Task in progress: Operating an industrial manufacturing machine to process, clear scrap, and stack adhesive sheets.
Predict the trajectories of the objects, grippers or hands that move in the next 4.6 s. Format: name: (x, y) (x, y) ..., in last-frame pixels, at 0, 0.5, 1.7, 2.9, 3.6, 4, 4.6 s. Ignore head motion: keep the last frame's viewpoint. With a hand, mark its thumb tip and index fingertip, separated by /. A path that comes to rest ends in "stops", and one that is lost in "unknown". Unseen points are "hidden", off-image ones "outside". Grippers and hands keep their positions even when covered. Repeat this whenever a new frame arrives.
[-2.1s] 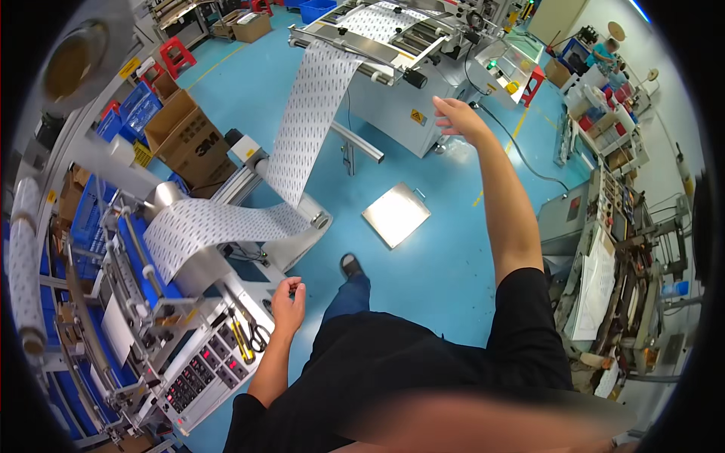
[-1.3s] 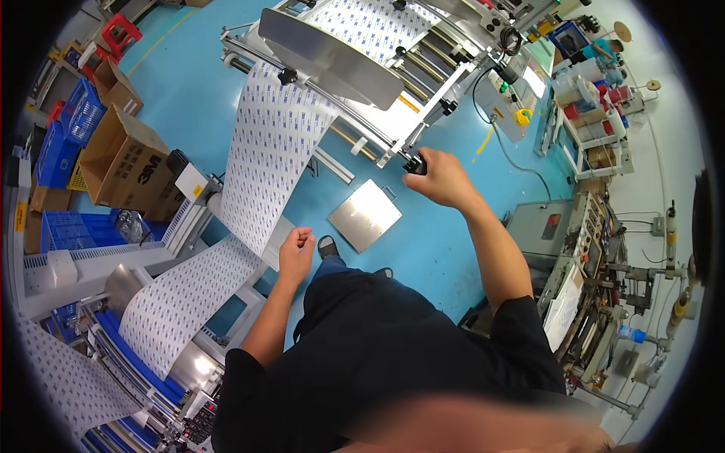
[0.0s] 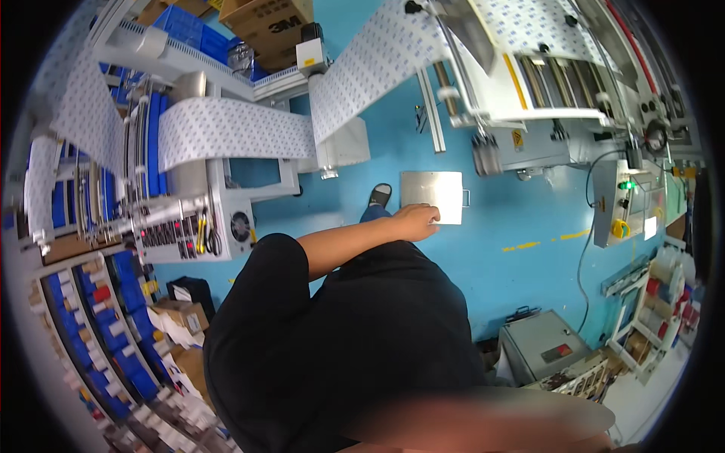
red plastic stool: (643, 176) (643, 176) (643, 176) (671, 174) (683, 148) stops
left hand: (434, 227)/(434, 218) (512, 303)/(513, 293) (684, 223)/(685, 220) (675, 175)/(673, 172) (657, 178)/(653, 176) (658, 182)/(657, 182) (658, 181)/(656, 182)
right hand: (468, 320)/(466, 325) (518, 327)/(517, 323) (619, 294)/(615, 297) (668, 183)/(667, 186) (666, 145)/(662, 144) (667, 141)/(664, 137) (657, 163)/(653, 168)

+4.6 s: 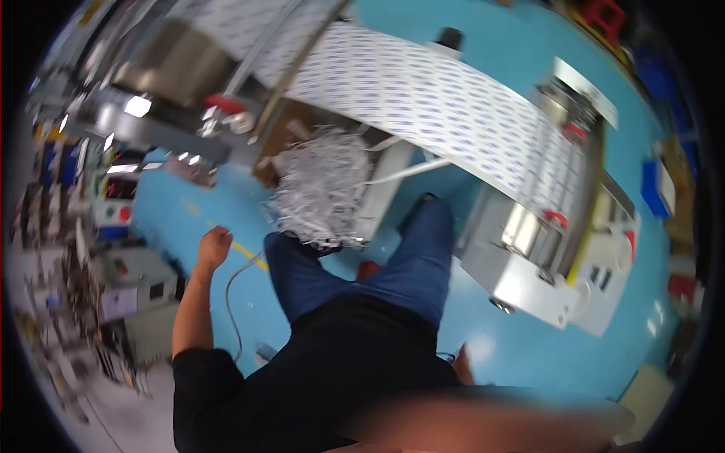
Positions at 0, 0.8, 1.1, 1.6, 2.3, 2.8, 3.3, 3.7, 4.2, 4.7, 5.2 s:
long white scrap strip: (408, 172) (408, 172) (408, 172) (408, 172) (408, 172) (379, 155) (374, 149) (365, 148) (349, 143) (319, 151) (329, 130)
left hand: (229, 234)/(225, 233) (115, 212)/(105, 202) (122, 200)/(109, 199) (363, 141)/(364, 138) (320, 146)/(323, 154) (266, 170)/(271, 180) (267, 172)/(267, 181) (256, 173)/(259, 180) (230, 176)/(232, 181) (220, 181)/(225, 179) (221, 178)/(220, 174)
right hand: (478, 320)/(473, 324) (462, 307)/(467, 306) (418, 315)/(421, 289) (392, 260)/(392, 236) (394, 257)/(396, 235) (359, 232)/(362, 212) (359, 233)/(363, 212) (359, 233)/(362, 211) (323, 210)/(330, 193) (326, 209)/(331, 192) (314, 180)/(330, 152)

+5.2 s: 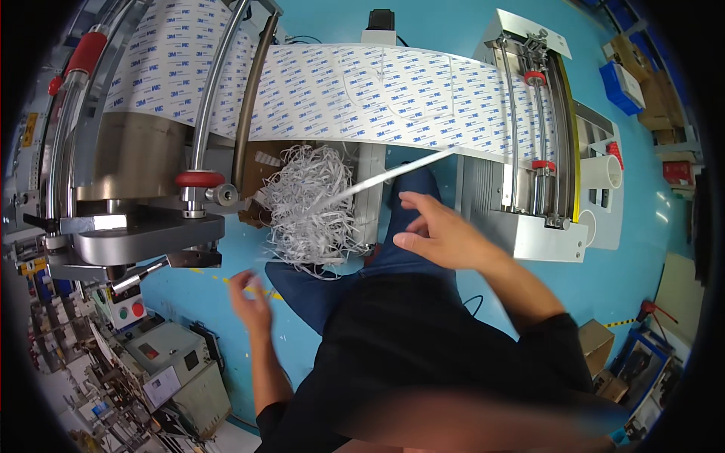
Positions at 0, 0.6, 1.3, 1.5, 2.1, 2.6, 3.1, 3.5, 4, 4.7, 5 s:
long white scrap strip: (391, 174) (400, 178) (391, 196) (380, 167) (318, 160) (298, 163) (298, 159) (292, 162) (256, 189) (274, 172) (263, 187)
left hand: (257, 278)/(251, 274) (314, 120)/(314, 128) (254, 167)/(262, 168) (265, 164)/(276, 164) (298, 189)/(307, 191) (250, 202)/(258, 208) (251, 200)/(258, 203) (247, 201)/(255, 206) (224, 225)/(231, 232) (184, 228)/(191, 217) (248, 165)/(245, 154)
right hand: (404, 243)/(402, 200) (369, 200)/(362, 210) (421, 240)/(416, 156) (346, 244)/(346, 217) (455, 122)/(450, 119) (409, 143)/(413, 129) (460, 104)/(464, 98) (358, 130)/(364, 131) (265, 178)/(266, 155) (272, 164)/(267, 169) (252, 190)/(253, 189)

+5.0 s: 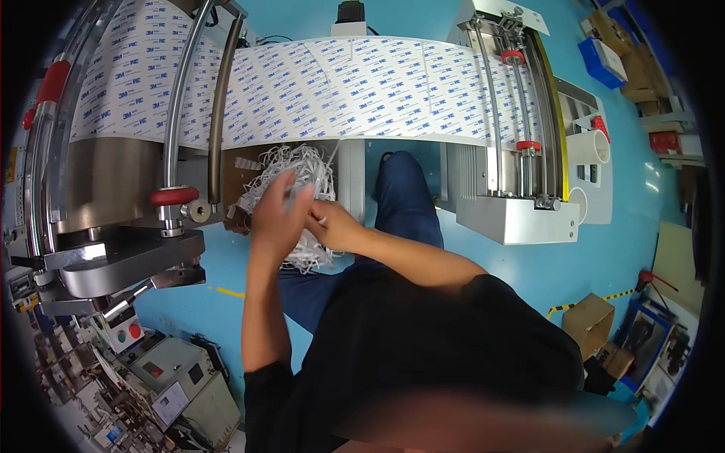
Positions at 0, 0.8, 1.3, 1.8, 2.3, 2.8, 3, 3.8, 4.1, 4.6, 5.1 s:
long white scrap strip: (323, 217) (290, 160) (299, 172) (301, 177) (272, 183) (252, 183) (241, 191) (258, 181) (246, 193) (261, 206) (255, 201)
left hand: (305, 188)/(292, 172) (198, 228)/(210, 230) (197, 251)/(208, 238) (243, 213)/(235, 192) (195, 206)/(188, 196) (185, 193)/(196, 199) (184, 202)/(196, 208) (176, 211)/(185, 212) (162, 240)/(169, 242) (158, 275)/(153, 246) (188, 112)/(187, 104)
right hand: (301, 221)/(300, 220) (285, 229)/(267, 201) (234, 199)/(229, 209) (241, 220)/(235, 206) (197, 248)/(194, 244) (229, 257)/(228, 248) (249, 225)/(245, 205) (254, 189)/(251, 189) (211, 216)/(212, 214) (231, 249)/(230, 245) (220, 247)/(223, 245)

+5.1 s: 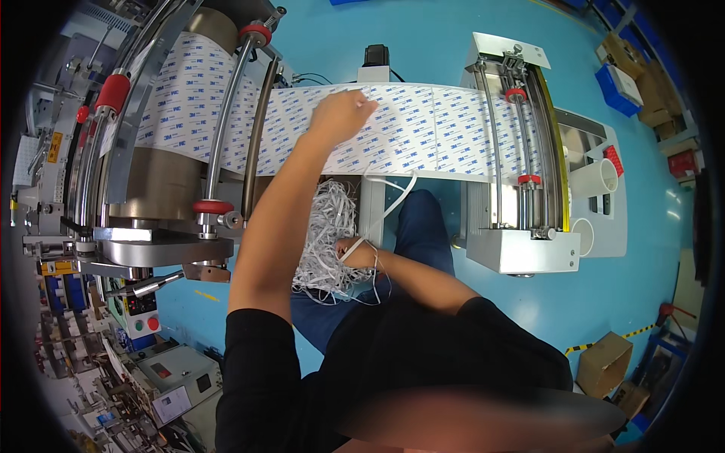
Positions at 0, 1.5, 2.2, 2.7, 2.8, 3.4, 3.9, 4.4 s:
long white scrap strip: (385, 213) (350, 208) (310, 218) (288, 195) (277, 193) (256, 201) (242, 209) (236, 198)
left hand: (372, 102)/(360, 92) (248, 203)/(257, 206) (234, 219)/(236, 222) (242, 222)/(244, 228) (227, 217)/(229, 224) (214, 229)/(218, 232) (193, 240)/(195, 243) (175, 259)/(183, 260)
right hand: (337, 257)/(339, 254) (290, 258)/(280, 245) (237, 274)/(246, 274) (242, 292)/(242, 283) (247, 284)/(246, 273) (325, 233)/(340, 207) (273, 235)/(284, 200) (192, 220)/(191, 212)

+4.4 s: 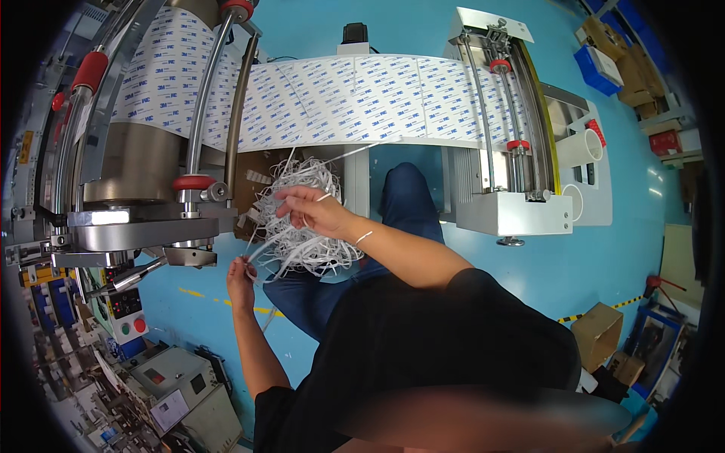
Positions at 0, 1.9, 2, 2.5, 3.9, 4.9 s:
long white scrap strip: (317, 172) (310, 169) (313, 165) (303, 162) (294, 167) (241, 174)
left hand: (235, 256)/(245, 257) (244, 200)/(244, 206) (233, 203)/(239, 211) (204, 256)/(207, 245) (131, 312)/(111, 320) (125, 298)/(109, 301)
right hand: (291, 202)/(279, 192) (258, 250)/(261, 243) (263, 240)/(264, 233) (258, 183)/(258, 191) (234, 195)/(238, 205) (184, 230)/(191, 231)

